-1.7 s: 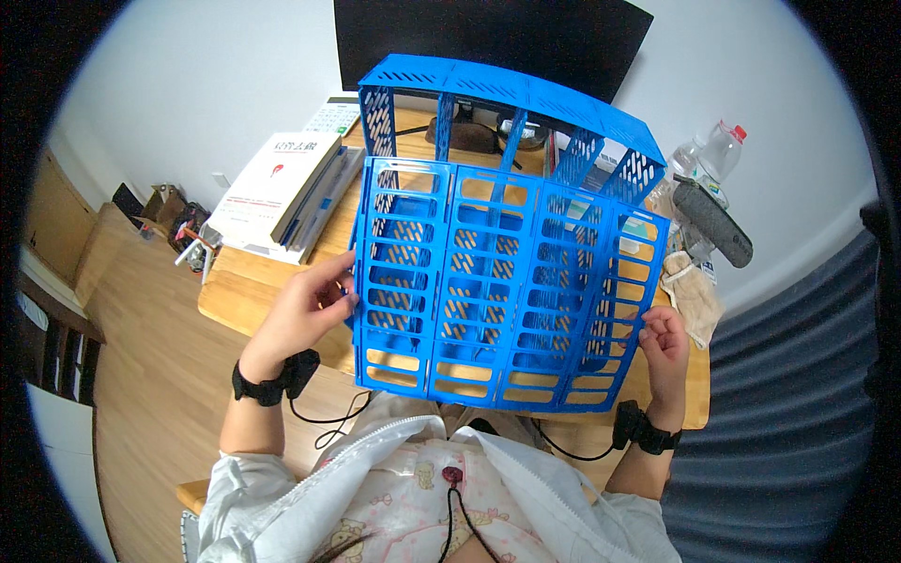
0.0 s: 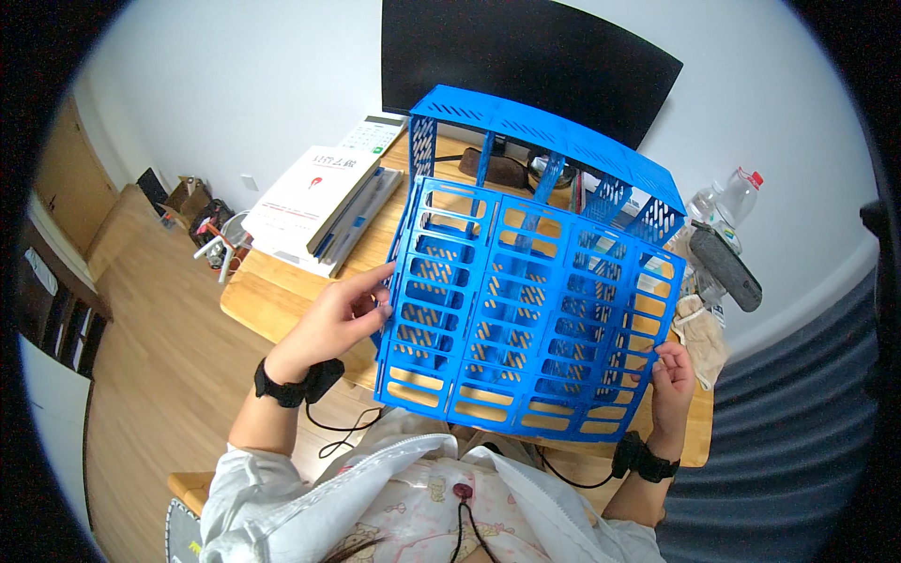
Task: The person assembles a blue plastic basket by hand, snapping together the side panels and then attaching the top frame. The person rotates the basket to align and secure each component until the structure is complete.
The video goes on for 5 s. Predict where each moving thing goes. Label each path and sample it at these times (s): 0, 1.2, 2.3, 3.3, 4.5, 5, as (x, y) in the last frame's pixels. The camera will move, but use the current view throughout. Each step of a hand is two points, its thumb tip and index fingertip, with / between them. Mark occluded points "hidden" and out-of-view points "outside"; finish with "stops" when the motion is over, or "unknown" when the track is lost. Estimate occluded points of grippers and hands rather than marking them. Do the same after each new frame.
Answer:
blue slotted flat panel: (532, 312) (539, 306) (535, 295) (530, 299) (538, 294) (527, 288)
blue plastic basket body with dividers: (535, 246) (540, 241) (532, 266) stops
left hand: (385, 312)/(399, 267) (417, 152)/(439, 104) (392, 231)/(397, 219) (389, 231)/(394, 221) (373, 228)/(386, 228) (365, 223)/(378, 225)
right hand: (654, 362)/(657, 351) (655, 363)/(657, 349) (661, 353)/(662, 335) (656, 349)/(661, 332) (666, 349)/(675, 317) (717, 331)/(727, 300)

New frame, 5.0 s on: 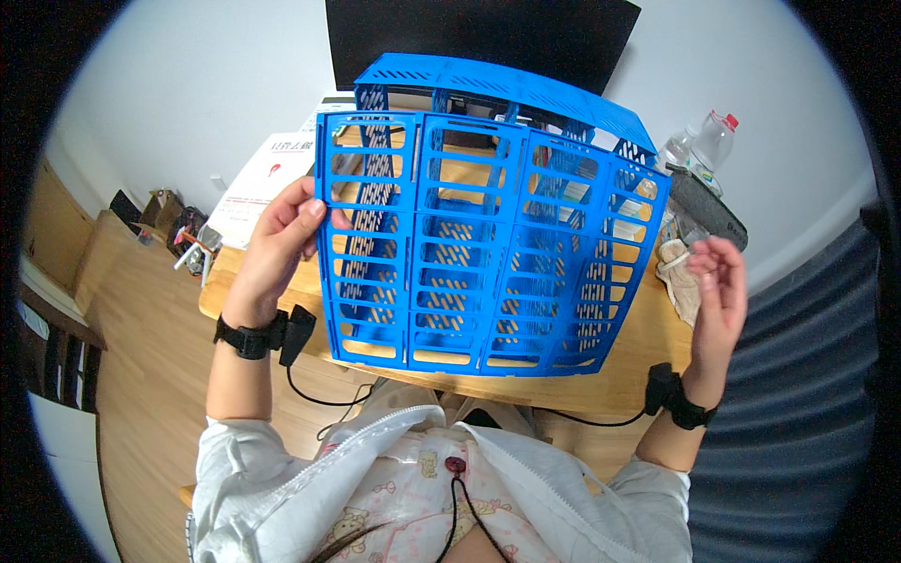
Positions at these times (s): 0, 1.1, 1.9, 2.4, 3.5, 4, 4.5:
blue slotted flat panel: (493, 242) (497, 244) (498, 240) (495, 238) (499, 227) (498, 222) (492, 203)
left hand: (319, 198)/(333, 198) (308, 196)/(326, 191) (305, 192)/(322, 183) (297, 193)/(317, 178) (289, 192)/(307, 184) (278, 197)/(297, 187) (277, 184)/(294, 171)
right hand: (702, 271)/(710, 238) outside (666, 557)/(633, 545) (623, 557)/(572, 533) (656, 431)/(622, 359) (635, 421)/(595, 331) (832, 228)/(828, 165)

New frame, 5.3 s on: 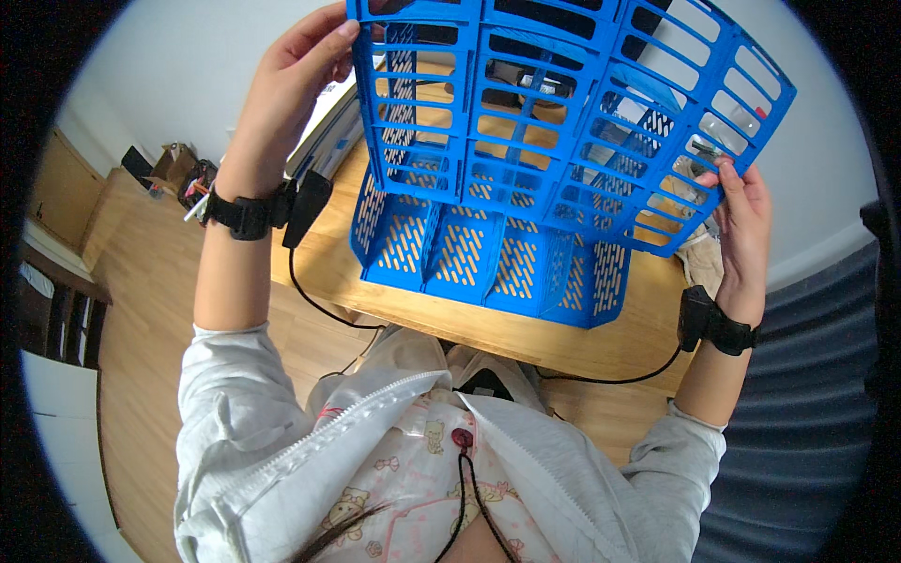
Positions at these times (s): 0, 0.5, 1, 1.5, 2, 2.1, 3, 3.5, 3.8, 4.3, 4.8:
blue slotted flat panel: (570, 106) (558, 99) (554, 99) (557, 104) (556, 116) (555, 116) (568, 87) (587, 57) (590, 53) (583, 60) (570, 69)
left hand: (353, 25)/(371, 9) (357, 71)/(367, 44) (360, 74)/(372, 48) (361, 56)/(373, 36) (365, 56)/(378, 31) (364, 56)/(378, 31) (358, 72)/(375, 62) (353, 57)/(366, 42) (355, 53)/(370, 34) (370, 60)/(382, 43) (376, 68)/(389, 53)
right hand: (728, 162)/(716, 151) (708, 156)/(696, 147) (693, 155)/(682, 149) (706, 148)/(695, 139) (708, 154)/(696, 144) (709, 154)/(697, 142) (725, 151)/(713, 139) (743, 153)/(732, 136) (739, 145)/(728, 130) (727, 136)/(716, 122) (716, 132)/(704, 121)

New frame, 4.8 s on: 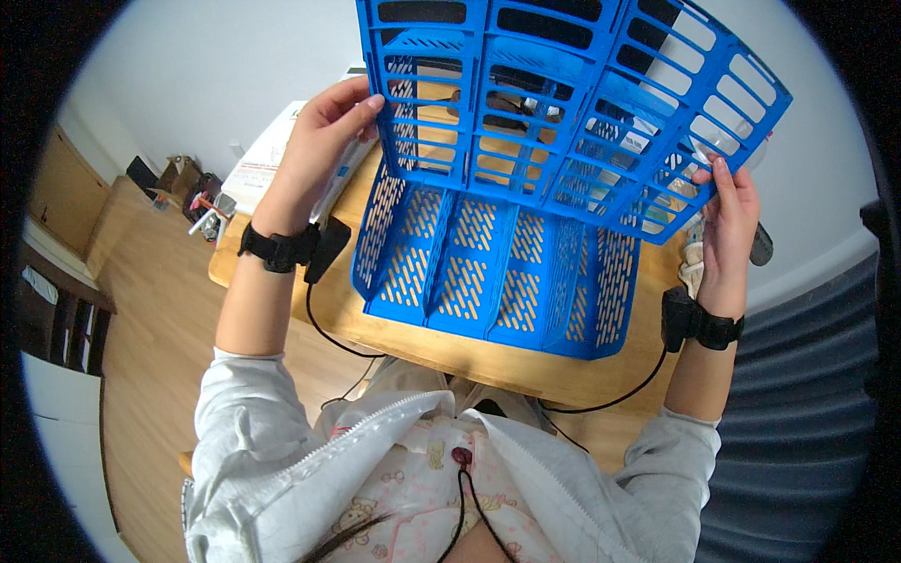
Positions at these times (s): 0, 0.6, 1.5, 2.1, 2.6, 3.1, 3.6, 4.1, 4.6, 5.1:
blue slotted flat panel: (574, 101) (570, 33) (597, 12) (615, 25) (725, 16) (589, 32) (545, 47) (528, 62) (520, 59) (522, 53)
left hand: (377, 101)/(389, 83) (378, 127)/(385, 96) (326, 79)/(350, 64) (385, 96)/(407, 74) (373, 20)/(374, 28) (401, 13)/(407, 28) (436, 20)/(441, 27) (427, 26)/(425, 45) (419, 30)/(417, 48) (430, 23)/(430, 25)
right hand: (721, 161)/(709, 149) (789, 63)/(775, 44) unknown

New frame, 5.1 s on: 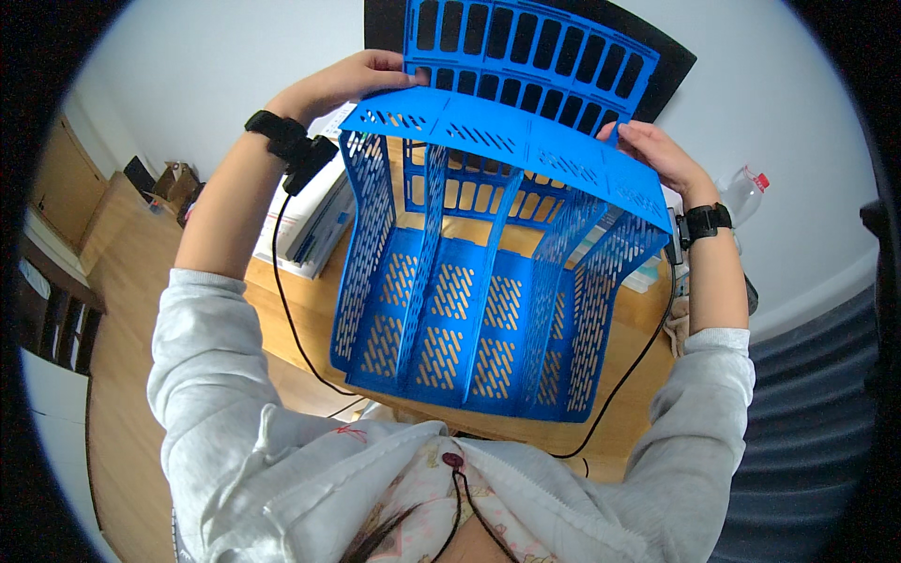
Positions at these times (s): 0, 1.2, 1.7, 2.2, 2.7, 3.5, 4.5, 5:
blue slotted flat panel: (514, 110) (534, 86) (508, 154) (497, 190) stops
left hand: (416, 75)/(418, 72) (424, 27)/(432, 34) (387, 67)/(402, 67) (386, 73)/(396, 92) (380, 77)/(389, 104) (386, 126)/(396, 149) (395, 124)/(400, 137) (397, 130)/(401, 140)
right hand: (618, 125)/(603, 137) (669, 91)/(663, 91) (640, 134)/(633, 141) (640, 154)/(629, 169) (653, 150)/(632, 158) (652, 211)/(638, 205) (638, 220)/(618, 219) (629, 226)/(614, 226)

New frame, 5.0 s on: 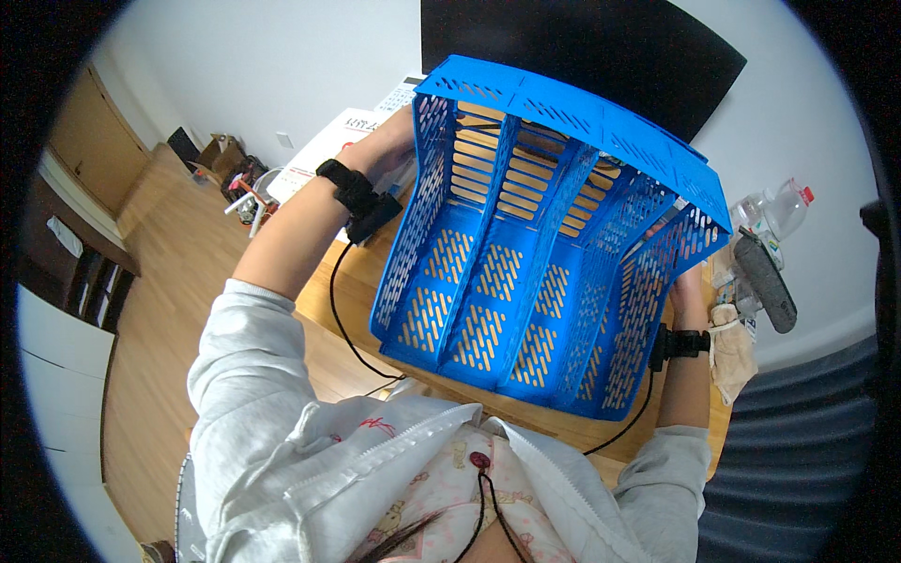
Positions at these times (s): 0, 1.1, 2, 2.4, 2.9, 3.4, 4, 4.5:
left hand: (454, 107)/(457, 118) (449, 109)/(455, 124) (436, 107)/(449, 125) (439, 99)/(457, 121) (431, 118)/(447, 141) (428, 121)/(437, 145) (438, 128)/(448, 158) (451, 147)/(461, 162)
right hand: (679, 226)/(664, 224) (692, 216)/(683, 207) (677, 220)/(671, 214) (676, 212)/(670, 207) (675, 203)/(668, 197) (665, 228)/(652, 227) (643, 247)/(643, 233) (651, 238)/(648, 230)

